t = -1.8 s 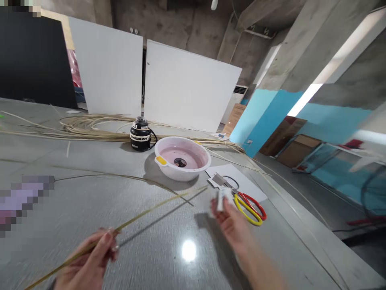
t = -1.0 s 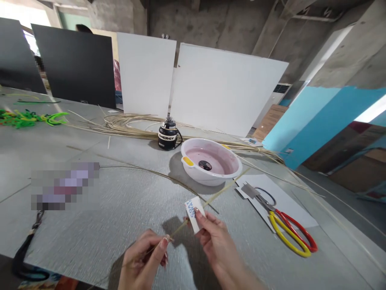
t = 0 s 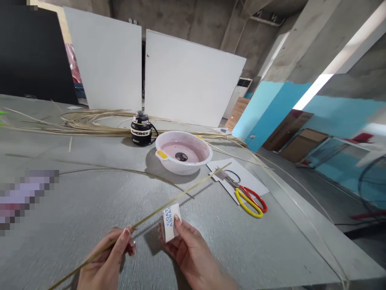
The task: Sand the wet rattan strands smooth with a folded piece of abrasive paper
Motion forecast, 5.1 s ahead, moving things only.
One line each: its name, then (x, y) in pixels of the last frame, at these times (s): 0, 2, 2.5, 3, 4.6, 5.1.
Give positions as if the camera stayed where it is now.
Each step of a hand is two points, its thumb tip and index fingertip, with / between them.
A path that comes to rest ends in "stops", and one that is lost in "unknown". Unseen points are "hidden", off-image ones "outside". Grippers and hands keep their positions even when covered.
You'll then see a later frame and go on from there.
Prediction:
thin rattan strand: (136, 225) (127, 127) (120, 183) (157, 193) (172, 205) (164, 241)
folded white abrasive paper: (172, 222) hidden hidden (186, 226) (164, 223) (181, 213)
left hand: (130, 236)/(130, 235) (92, 116)/(104, 128) (106, 113)/(104, 114) (155, 200)/(147, 192) (160, 238)/(155, 263) unknown

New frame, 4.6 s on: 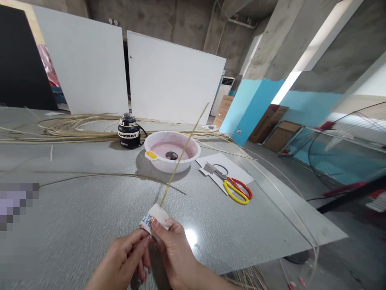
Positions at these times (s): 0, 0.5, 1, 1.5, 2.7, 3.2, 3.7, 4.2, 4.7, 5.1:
thin rattan strand: (163, 201) (156, 236) (171, 238) (145, 228) (147, 246) (107, 216) (53, 176) (80, 224) (86, 252) (90, 263)
folded white abrasive paper: (155, 219) (171, 208) (224, 176) (199, 193) (187, 186) (241, 168) (197, 187) (164, 228) (150, 220) (152, 217)
right hand: (153, 219)/(149, 227) (168, 206)/(167, 206) (219, 174)/(223, 174) (203, 190)/(202, 190) (181, 183)/(182, 184) (238, 169)/(241, 167) (196, 183)/(195, 182) (169, 222)/(170, 225) (153, 212)/(144, 213) (154, 212)/(150, 211)

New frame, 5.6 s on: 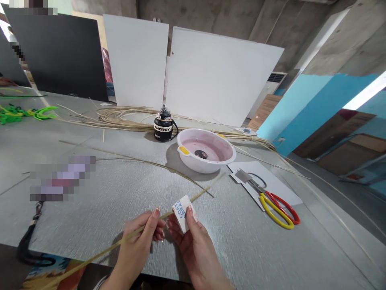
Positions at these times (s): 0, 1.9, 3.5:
thin rattan strand: (138, 231) (164, 211) (166, 217)
folded white abrasive paper: (184, 213) (213, 219) (198, 220)
left hand: (162, 211)/(166, 227) (161, 206)/(157, 230) (162, 214)/(160, 240)
right hand: (188, 208)/(177, 207) (220, 216)/(208, 212) (207, 215)/(197, 210)

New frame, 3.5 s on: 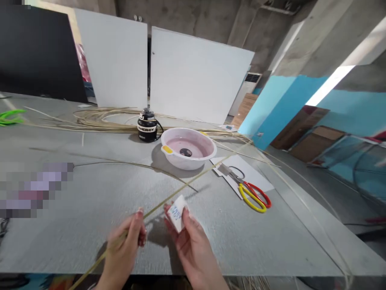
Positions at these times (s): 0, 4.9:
thin rattan strand: (148, 214) (147, 227)
folded white abrasive paper: (179, 213) (237, 197)
left hand: (142, 212)/(142, 237) (128, 228)/(129, 259)
right hand: (186, 207)/(178, 205) (235, 200)/(232, 197)

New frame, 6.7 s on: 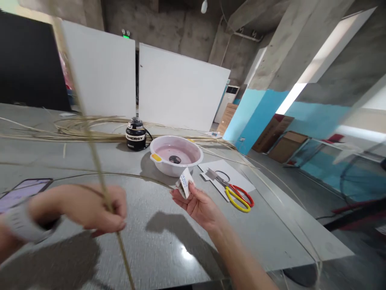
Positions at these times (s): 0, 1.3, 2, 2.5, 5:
thin rattan strand: hidden (181, 183) (160, 219) (107, 220) (176, 196)
folded white abrasive paper: (186, 182) (202, 156) (211, 173) (205, 179) hidden
right hand: (191, 181)/(182, 182) (202, 157)/(200, 155) (208, 176)/(213, 174) (209, 181)/(207, 179) unknown

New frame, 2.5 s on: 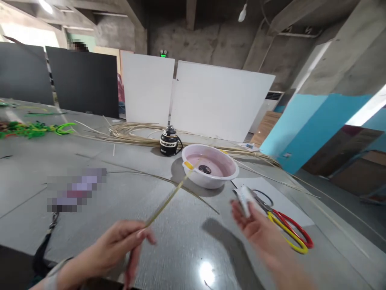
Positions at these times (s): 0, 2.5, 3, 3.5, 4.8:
thin rattan strand: (151, 220) (212, 211) hidden hidden (189, 212)
folded white abrasive paper: (245, 200) hidden (283, 196) (207, 215) (177, 226)
left hand: (152, 228)/(158, 244) (183, 260)/(178, 284) unknown

